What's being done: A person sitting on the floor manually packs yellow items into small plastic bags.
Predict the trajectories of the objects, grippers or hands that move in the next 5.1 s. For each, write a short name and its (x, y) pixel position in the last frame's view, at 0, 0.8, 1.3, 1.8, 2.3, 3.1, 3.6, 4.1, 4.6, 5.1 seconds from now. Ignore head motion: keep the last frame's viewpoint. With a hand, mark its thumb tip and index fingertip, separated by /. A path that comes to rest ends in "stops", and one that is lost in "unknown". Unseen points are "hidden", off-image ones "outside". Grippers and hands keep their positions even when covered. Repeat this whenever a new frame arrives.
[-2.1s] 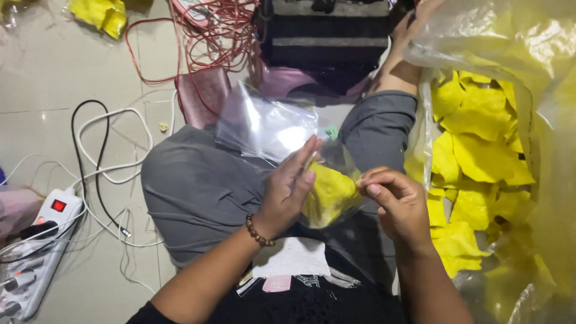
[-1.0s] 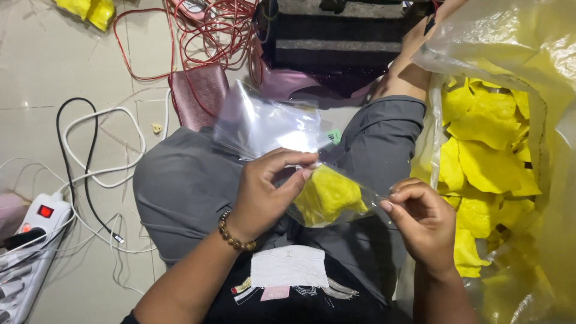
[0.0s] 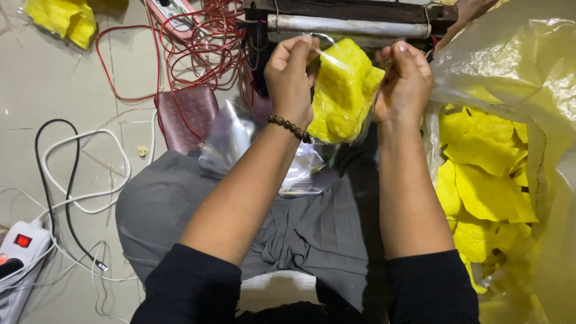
clear bag of yellow crackers: (345, 90) (333, 169) (294, 284) outside (216, 193) hidden hidden hidden hidden hidden
small clear plastic bag: hidden hidden hidden hidden hidden hidden (340, 217) (352, 252) (360, 246) (334, 225)
left hand: (309, 40)/(310, 41) (321, 153)/(321, 153) (218, 282)/(227, 271) outside (100, 257)/(80, 234) (286, 180)/(280, 156) (325, 254)/(336, 229) (340, 276)/(349, 253) (360, 283)/(358, 267) (313, 247)/(324, 239)
right hand: (397, 46)/(401, 45) (344, 161)/(358, 131) (410, 246)/(394, 248) outside (259, 206)/(255, 200) (491, 269)/(496, 261) (449, 251)/(448, 246) (426, 273)/(430, 263) (468, 281)/(474, 273) outside

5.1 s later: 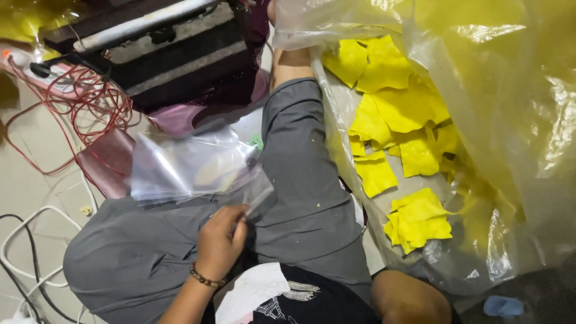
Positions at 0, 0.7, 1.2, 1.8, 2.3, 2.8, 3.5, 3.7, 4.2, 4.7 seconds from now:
small clear plastic bag: (252, 193) (226, 211) (210, 219) (186, 225) (213, 222) (223, 218) (255, 245) (271, 247) (261, 225) (267, 246)
large flat yellow cracker: (407, 108) (407, 99) (389, 165) (399, 139) (245, 199) (225, 213) (255, 250) (269, 253) (260, 228) (263, 251)
left hand: (240, 221)/(247, 210) (217, 205)/(221, 201) (207, 219)/(202, 200) (178, 224)/(173, 219) (193, 207)/(198, 188) (216, 223)/(223, 194) (255, 232)/(261, 218) (257, 234)/(266, 227) (234, 195)/(249, 183) (258, 204)/(272, 195)
right hand: outside/(399, 312) (408, 133)/(402, 120) (390, 160)/(404, 141) (427, 148)/(438, 146) (280, 217)/(270, 213) (252, 225)/(237, 224) (281, 241)/(275, 235) (333, 201)/(333, 165) (402, 133)/(406, 115) (327, 174)/(331, 142)

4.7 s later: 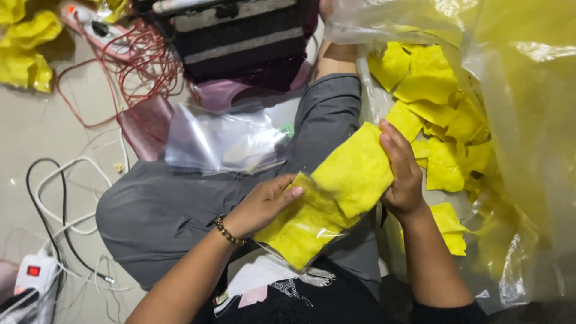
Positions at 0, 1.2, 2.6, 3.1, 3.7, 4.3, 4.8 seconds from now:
small clear plastic bag: (301, 225) (284, 245) (282, 247) (287, 244) (279, 225) (279, 229) (266, 232)
large flat yellow cracker: (295, 229) (273, 258) (262, 267) (266, 267) (267, 252) (266, 251) (257, 254)
oblong yellow cracker: (354, 171) (325, 223) (300, 237) (299, 236) (288, 215) (295, 215) (276, 214)
left hand: (301, 184)/(310, 179) (294, 228)/(300, 196) (286, 242)/(294, 195) (289, 238)/(289, 201) (289, 212)/(280, 195) (284, 213)/(281, 187) (278, 213)/(277, 195)
right hand: (370, 166)/(380, 136) (363, 222)/(347, 201) (320, 221)/(314, 214) (312, 222)/(304, 206) (300, 220)/(289, 190) (316, 208)/(310, 199) (298, 213)/(295, 211)

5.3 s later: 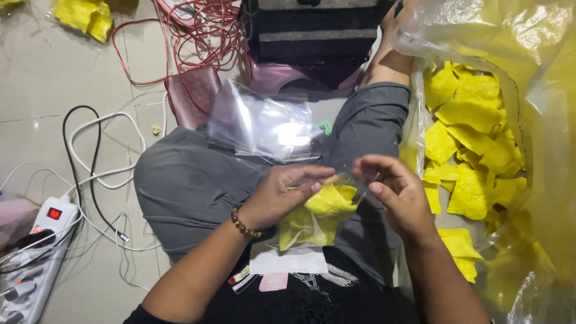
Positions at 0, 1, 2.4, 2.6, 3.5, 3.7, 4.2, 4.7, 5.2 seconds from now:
small clear plastic bag: (317, 209) (314, 153) (322, 44) (317, 57) (282, 172) (300, 227) (251, 175) hidden hidden
large flat yellow cracker: (304, 227) hidden (317, 69) (308, 78) hidden hidden hidden hidden hidden
oblong yellow cracker: (331, 199) (320, 157) (329, 32) (324, 47) (288, 160) hidden hidden hidden hidden
left hand: (321, 186)/(334, 170) (278, 136)/(287, 124) outside (281, 11)/(287, 18) (232, 188)/(245, 115) (244, 243)/(252, 225) (68, 221)/(80, 185) (293, 146)/(290, 126) (297, 125)/(295, 115)
right hand: (369, 184)/(366, 160) (365, 163)/(368, 157) outside (372, 20)/(369, 19) (316, 209)/(325, 161) (325, 226)/(309, 197) (272, 160)/(268, 158) (409, 137)/(412, 123) (453, 168)/(457, 163)

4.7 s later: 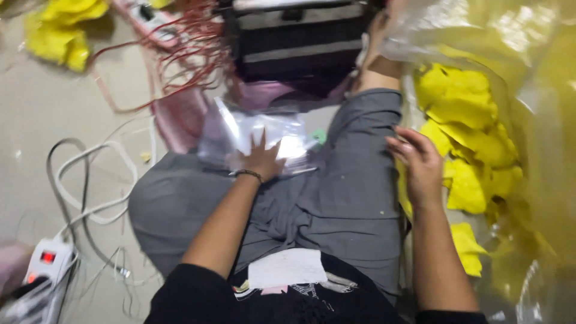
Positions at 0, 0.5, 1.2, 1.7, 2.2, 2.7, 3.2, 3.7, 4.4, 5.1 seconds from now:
small clear plastic bag: hidden hidden (338, 177) (319, 194) (307, 212) (340, 205) (375, 199) (360, 199) (375, 213) (373, 242)
square bumpy yellow cracker: hidden hidden (467, 157) (452, 159) (366, 221) (337, 201) (355, 198) (358, 201) (374, 216) (360, 257)
curled yellow cracker: hidden hidden hidden hidden hidden hidden hidden (470, 180) (516, 207) (401, 226)
left hand: (286, 160)/(281, 140) (289, 142)/(286, 131) (339, 200)/(346, 191) (319, 189)/(321, 188) (289, 199)/(306, 202) (323, 206)/(340, 182) (325, 214)/(357, 183) (347, 209)/(346, 191) (343, 225)/(366, 198) (361, 244)/(370, 216)
right hand: (403, 145)/(404, 131) (447, 164)/(451, 159) (487, 178)/(500, 172) (488, 177)/(507, 164) (413, 243)/(426, 241) (347, 243)/(351, 215) (412, 204)/(408, 189) (434, 173)/(430, 182) (562, 228)/(553, 191) (436, 213)/(414, 198)

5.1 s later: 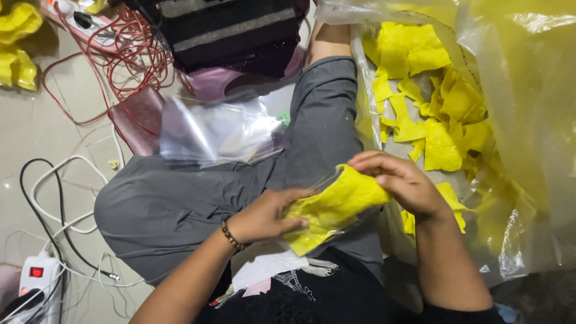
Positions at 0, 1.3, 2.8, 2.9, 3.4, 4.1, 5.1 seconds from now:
small clear plastic bag: (320, 216) (303, 210) (299, 210) (301, 210) (305, 211) (297, 213) (285, 187)
square bumpy yellow cracker: (308, 232) (295, 224) (296, 223) (298, 221) (299, 222) (293, 225) (283, 201)
curled yellow cracker: (347, 196) (319, 185) (309, 192) (308, 195) (316, 195) (302, 201) (288, 181)
left hand: (307, 219)/(316, 190) (310, 201)/(308, 168) (296, 208)/(295, 170) (291, 232)/(294, 182) (279, 232)/(290, 185) (296, 204)/(298, 184) (253, 182)/(270, 167)
right hand: (378, 178)/(356, 166) (343, 172)/(333, 157) (321, 191)/(314, 176) (322, 203)/(313, 177) (327, 202)/(316, 180) (318, 201)/(303, 190) (338, 166)/(334, 164)

